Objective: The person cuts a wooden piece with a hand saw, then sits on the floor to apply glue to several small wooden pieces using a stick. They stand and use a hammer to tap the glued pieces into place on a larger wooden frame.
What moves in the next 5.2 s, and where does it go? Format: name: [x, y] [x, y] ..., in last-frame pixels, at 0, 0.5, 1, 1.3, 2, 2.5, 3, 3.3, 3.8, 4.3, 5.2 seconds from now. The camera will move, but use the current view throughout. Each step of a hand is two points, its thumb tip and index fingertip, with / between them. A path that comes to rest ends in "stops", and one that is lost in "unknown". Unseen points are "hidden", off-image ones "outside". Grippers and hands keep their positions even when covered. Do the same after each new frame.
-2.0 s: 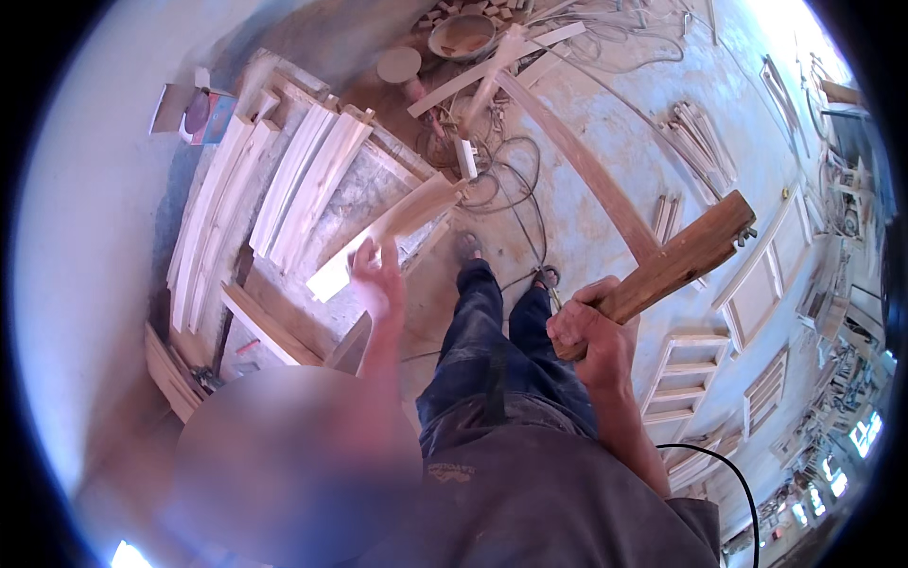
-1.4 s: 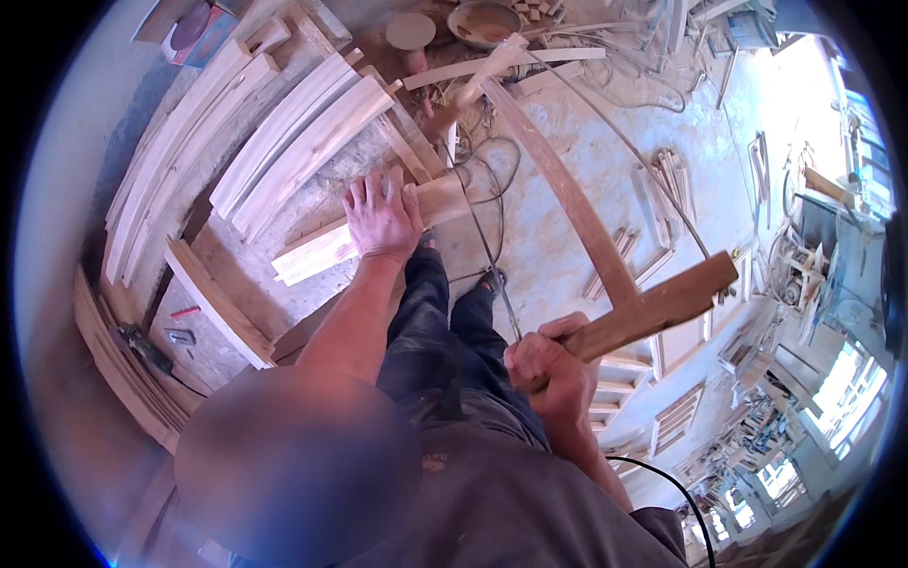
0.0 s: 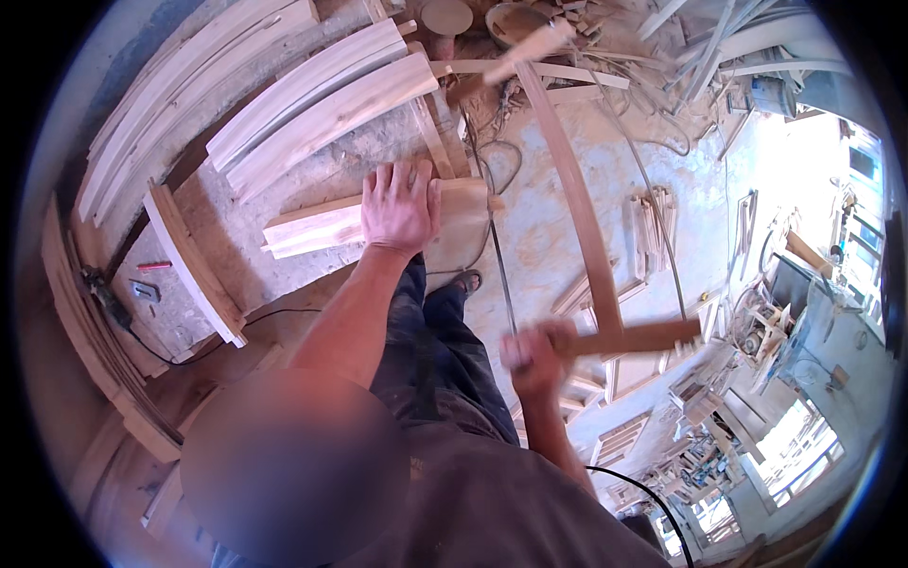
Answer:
wooden frame bow saw: [579, 192] [636, 254] [629, 273] [621, 261] [596, 273] [576, 281] [578, 282] [584, 216] [650, 269] [594, 305] [600, 308]
curved wooden rail with tenons: [380, 216] [386, 210] [398, 210] [390, 204] [389, 214] [389, 213] [388, 209] [393, 210] [388, 210] [311, 126] [337, 117]
curved wooden rail with tenons: [191, 267] [191, 267] [191, 267] [191, 267] [191, 267] [191, 267] [191, 267] [191, 267] [191, 267] [191, 267] [324, 208]
left hand: [437, 184]/[428, 167] [435, 213]/[432, 165] [426, 223]/[424, 185] [412, 218]/[410, 188] [442, 215]/[437, 189] [438, 213]/[433, 189] [440, 211]/[433, 186] [445, 211]/[438, 190] [433, 219]/[441, 182] [321, 136]/[321, 89] [286, 260]/[284, 235]
right hand: [529, 333]/[539, 333] [555, 381]/[561, 374] [551, 373]/[558, 370] [548, 372]/[554, 369] [543, 407]/[548, 409] [526, 418]/[531, 421] [527, 422]/[532, 423] [521, 306]/[524, 308] [583, 375]/[591, 374] [570, 378]/[577, 374] [575, 376]/[579, 375]

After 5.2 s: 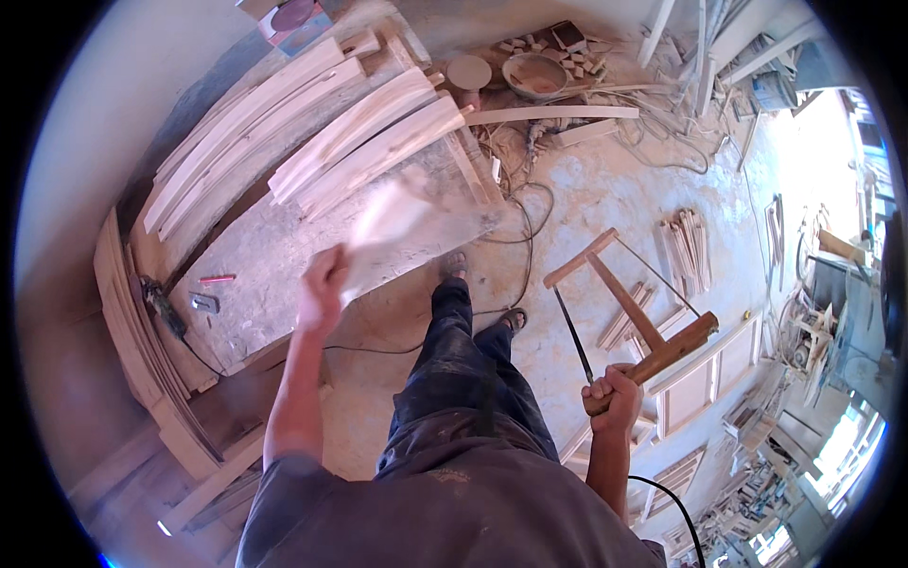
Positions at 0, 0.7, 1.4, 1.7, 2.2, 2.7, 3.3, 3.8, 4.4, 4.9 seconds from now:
wooden frame bow saw: [626, 301] [658, 241] [637, 200] [594, 155] [585, 143] [593, 157] [651, 239] [611, 232] [603, 218] [611, 220]
curved wooden rail with tenons: [376, 227] [450, 223] [450, 227] [445, 226] [446, 225] [447, 223] [458, 221] stops
left hand: [343, 269]/[341, 249] [454, 243]/[450, 201] [490, 243]/[479, 209] [487, 243]/[477, 210] [488, 243]/[478, 207] [485, 239]/[475, 205] [473, 231]/[471, 203] [467, 232]/[469, 206] stops
right hand: [610, 370]/[615, 370] [620, 358]/[624, 356] [619, 342]/[633, 337] [570, 252]/[581, 252] [564, 244]/[577, 250] [565, 248]/[571, 249] [598, 336]/[603, 336] [560, 332]/[566, 333] [548, 320]/[555, 318] [555, 320]/[559, 318]

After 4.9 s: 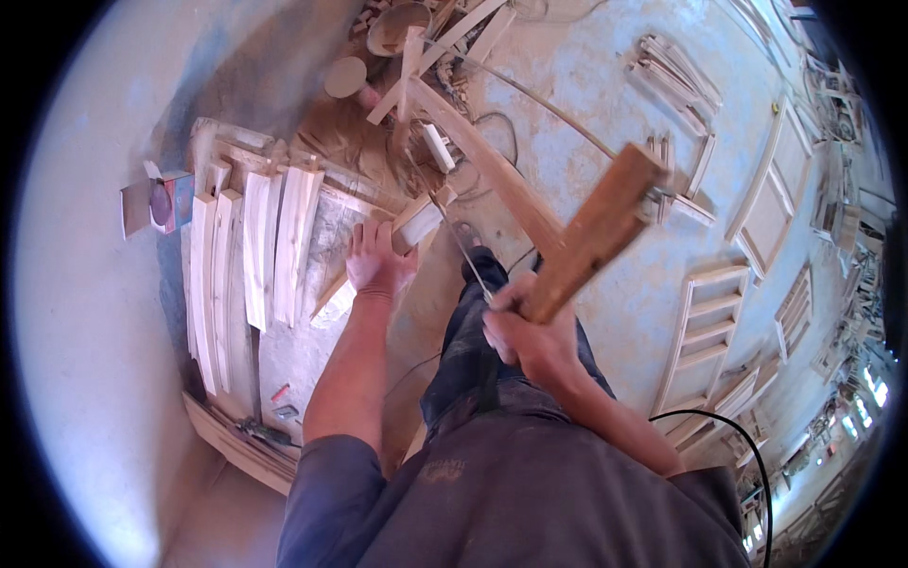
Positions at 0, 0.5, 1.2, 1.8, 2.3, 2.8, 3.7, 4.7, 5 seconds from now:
wooden frame bow saw: [494, 163] [643, 180] [567, 210] [471, 183] [468, 173] [465, 169] [508, 204] [527, 183] [490, 177]
curved wooden rail with tenons: [383, 253] [366, 236] [367, 256] [381, 268] [388, 271] [388, 271] [387, 271] [374, 262] [372, 260]
left hand: [410, 251]/[391, 229] [385, 236]/[366, 227] [341, 289]/[353, 288] [422, 254]/[394, 234] [430, 255]/[397, 234] [430, 253]/[398, 232] [427, 252]/[396, 233] [399, 239]/[382, 219] [404, 241]/[384, 224]
right hand: [489, 321]/[498, 312] [600, 344]/[616, 338] [562, 364]/[576, 351] [509, 343]/[523, 327] [527, 334]/[533, 320] [510, 323]/[520, 314] [568, 393]/[579, 386] [530, 349]/[542, 341] [511, 342]/[526, 333]

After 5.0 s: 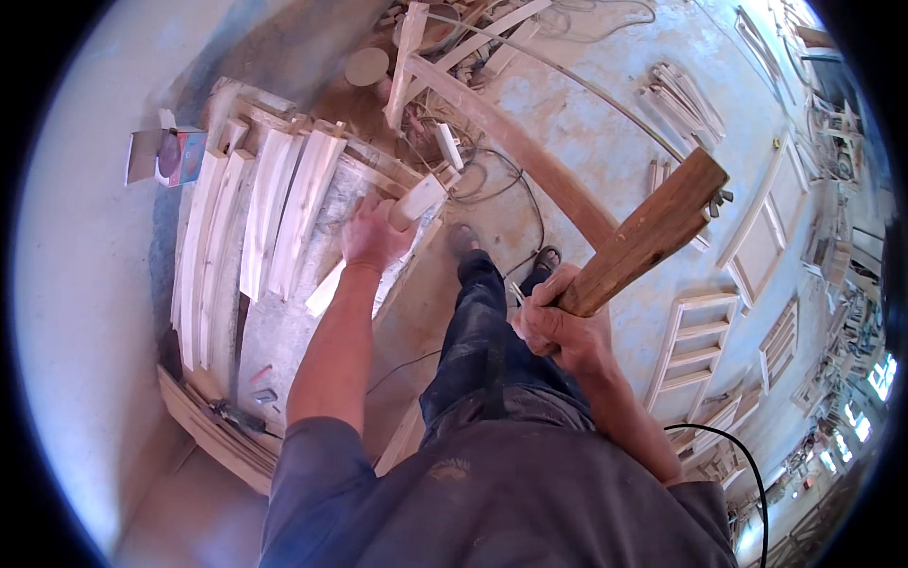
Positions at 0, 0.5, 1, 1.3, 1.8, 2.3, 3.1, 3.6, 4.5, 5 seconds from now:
wooden frame bow saw: [525, 149] [510, 142] [490, 131] [563, 125] [475, 179] [468, 192] [458, 210] [458, 210] hidden hidden
bundle of curved wooden rails: [270, 210] [270, 210] [270, 210] [270, 210] [270, 210] [270, 210] [302, 218] [377, 274] [784, 254] [752, 302]
left hand: [414, 222]/[395, 204] [412, 229]/[393, 215] [408, 232]/[394, 216] [411, 232]/[395, 214] [415, 239]/[398, 220] [417, 232]/[398, 213] [286, 210]/[289, 204] [344, 267]/[359, 248] [728, 242]/[702, 221] [691, 285]/[672, 275]
right hand: [531, 314]/[545, 307] [519, 304]/[530, 299] [491, 279]/[501, 271] [557, 271]/[564, 264] [471, 230]/[475, 225] [464, 248]/[467, 231] [298, 247]/[311, 229] [382, 284]/[380, 262] [765, 385]/[784, 358] [725, 415]/[734, 415]

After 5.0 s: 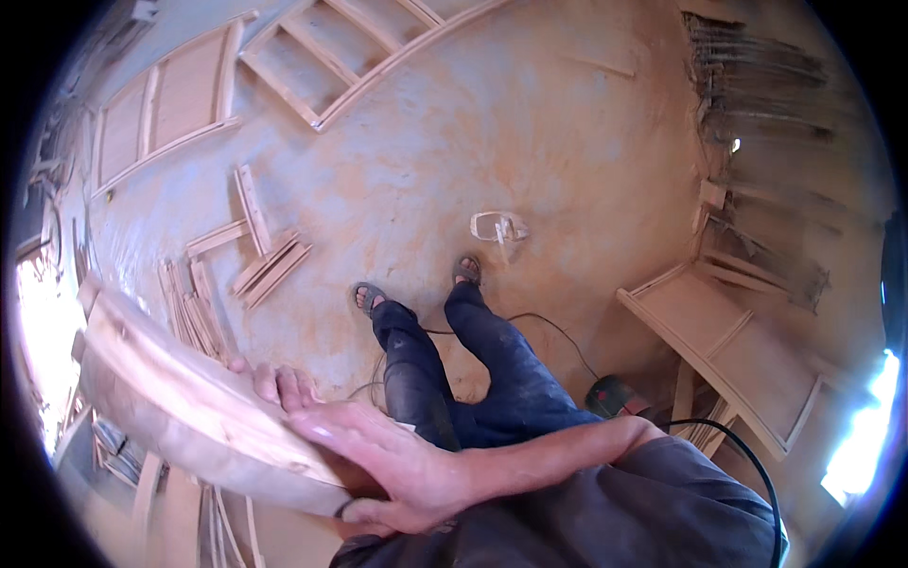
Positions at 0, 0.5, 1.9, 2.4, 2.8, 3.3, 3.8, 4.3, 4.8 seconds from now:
bundle of curved wooden rails: [220, 419] [413, 270] [387, 221] stops
grooved wooden rail with tenons: hidden hidden [354, 193] [357, 197] [357, 196] [357, 200] [363, 201] [386, 194] [386, 194]
cut plastic glue container: [498, 227] [498, 227] [500, 190] [502, 197] stops
left hand: [294, 390]/[307, 368] [380, 268]/[392, 266] [356, 192]/[339, 182] [362, 200]/[341, 180] [363, 197]/[336, 179] [364, 200]/[337, 184] [365, 196]/[339, 181] [529, 206]/[545, 193] [530, 194]/[538, 193]
right hand: [353, 514]/[294, 418] [423, 281]/[427, 253] [522, 177]/[523, 161] [520, 223]/[520, 213] [539, 247]/[540, 243] [515, 213]/[516, 210] [503, 193]/[519, 190] [500, 191]/[512, 184] [504, 198]/[509, 189]

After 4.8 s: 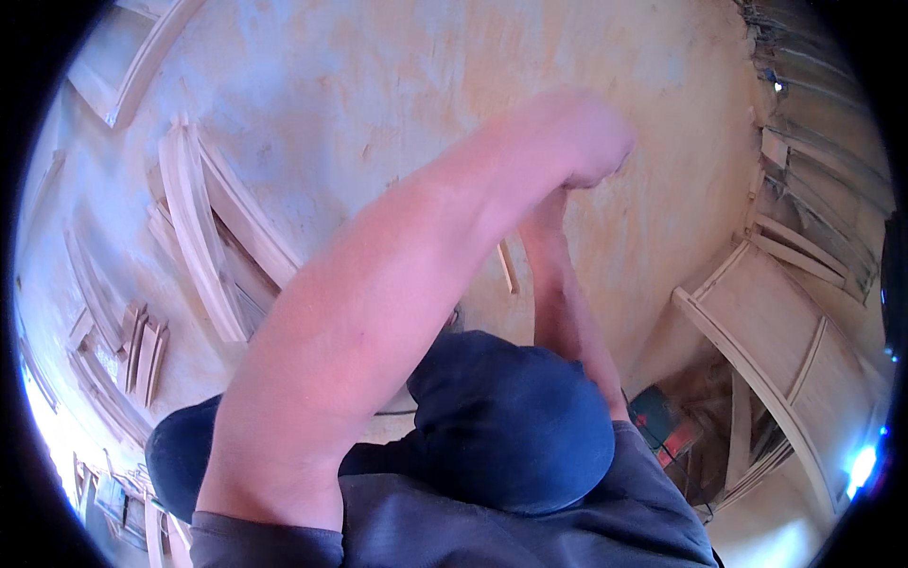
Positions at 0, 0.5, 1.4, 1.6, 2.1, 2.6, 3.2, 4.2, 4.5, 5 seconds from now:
grooved wooden rail with tenons: [196, 227] [196, 227] [236, 239] [240, 262] [267, 228] [275, 229] [253, 228] [235, 233] [226, 227] [149, 208]
glue-covered brush: [531, 161] [532, 165] [539, 174] [526, 160] [542, 147] [483, 136] [564, 116] [579, 210] [571, 243] [578, 211]
left hand: [582, 162]/[599, 157] [378, 94]/[363, 52] [252, 245]/[243, 194] [266, 279]/[267, 211] [296, 260]/[273, 167] [302, 244]/[266, 154] [281, 231]/[253, 146] [255, 218]/[248, 186] [252, 215]/[253, 167] [72, 207]/[89, 164]
right hand: [505, 165]/[516, 143] [548, 186]/[550, 181] [570, 194]/[561, 202] [561, 177]/[550, 184] [603, 181]/[578, 186] [559, 174]/[538, 184] [678, 170]/[649, 194] [647, 215]/[641, 221] [625, 266]/[635, 278] [664, 258]/[656, 256]

